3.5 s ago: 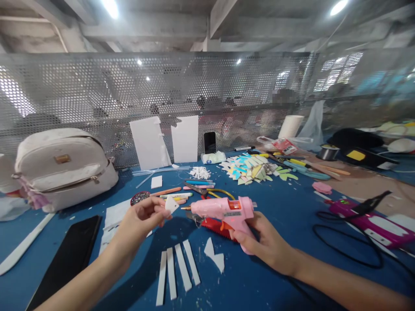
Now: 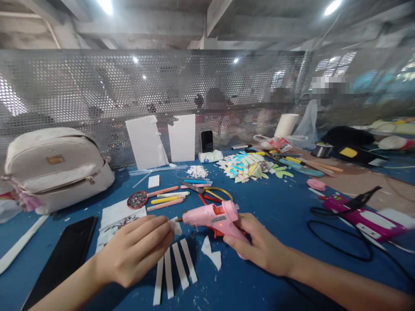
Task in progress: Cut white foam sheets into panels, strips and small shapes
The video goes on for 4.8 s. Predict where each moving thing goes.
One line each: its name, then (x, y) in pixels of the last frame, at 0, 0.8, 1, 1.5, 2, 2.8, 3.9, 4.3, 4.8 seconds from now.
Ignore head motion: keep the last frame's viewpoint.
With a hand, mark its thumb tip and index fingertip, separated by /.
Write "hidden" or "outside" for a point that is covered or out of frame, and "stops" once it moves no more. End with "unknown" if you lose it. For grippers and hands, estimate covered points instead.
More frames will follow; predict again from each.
pink hot glue gun: (217, 218) (217, 217) (218, 219) (236, 191) (234, 194) (221, 220) (219, 222) (220, 222) (223, 215)
white foam triangle with hole: (176, 226) (177, 226) (177, 226) (165, 220) (163, 208) (171, 209) (175, 212) (171, 207) (171, 207)
left hand: (163, 241)/(174, 237) (162, 241)/(174, 238) (162, 241)/(174, 238) (148, 221)/(160, 221) (154, 209)/(158, 209) (177, 214)/(166, 218) (178, 221)/(169, 222) (174, 213)/(164, 214) (172, 212)/(166, 215)
right hand: (223, 233)/(231, 242) (223, 233)/(231, 243) (224, 235)/(231, 243) (240, 205)/(244, 228) (239, 209)/(243, 231) (229, 239)/(216, 227) (226, 239)/(222, 236) (227, 238)/(225, 238) (227, 232)/(219, 227)

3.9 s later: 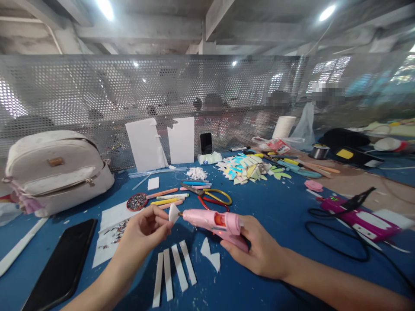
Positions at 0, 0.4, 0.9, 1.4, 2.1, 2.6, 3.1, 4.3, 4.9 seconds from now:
pink hot glue gun: (217, 224) (218, 223) (221, 216) (221, 206) (217, 215) (217, 214) (217, 216) (214, 222) (224, 205)
white foam triangle with hole: (174, 213) (170, 208) (170, 209) (169, 227) (172, 229) (173, 228) (173, 227) (175, 228) (164, 207)
left hand: (177, 222)/(168, 224) (173, 215)/(163, 216) (171, 213)/(165, 217) (154, 225)/(163, 227) (158, 230)/(163, 233) (160, 231)/(166, 233) (159, 232)/(167, 235) (165, 245)/(172, 244) (150, 206)/(158, 208)
right hand: (224, 240)/(220, 237) (225, 239)/(223, 239) (225, 233)/(217, 228) (230, 218)/(236, 240) (223, 229)/(237, 242) (224, 228)/(236, 244) (221, 232)/(237, 242) (222, 238)/(220, 241) (226, 219)/(238, 236)

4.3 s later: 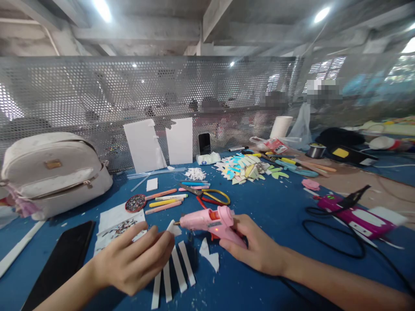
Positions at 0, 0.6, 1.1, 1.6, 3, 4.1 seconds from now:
pink hot glue gun: (212, 222) (223, 205) (218, 214) (215, 219) (227, 202) (259, 189)
white foam triangle with hole: (174, 228) (163, 208) (168, 208) (171, 212) (165, 216) (138, 272)
left hand: (164, 246)/(170, 245) (148, 207)/(156, 208) (165, 208)/(161, 209) (170, 218)/(163, 212) (164, 209)/(162, 211) (139, 255)/(143, 259)
right hand: (220, 238)/(218, 241) (224, 218)/(236, 236) (225, 230)/(221, 236) (224, 235)/(220, 240) (229, 215)/(230, 228) (260, 193)/(270, 203)

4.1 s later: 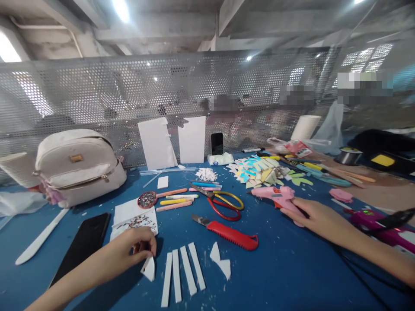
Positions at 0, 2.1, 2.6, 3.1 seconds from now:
yellow marker pen: (175, 201) hidden (161, 202) (163, 202)
right hand: (279, 201)/(291, 214) (166, 206)/(165, 204) (166, 213)/(168, 208) (181, 200)/(159, 202)

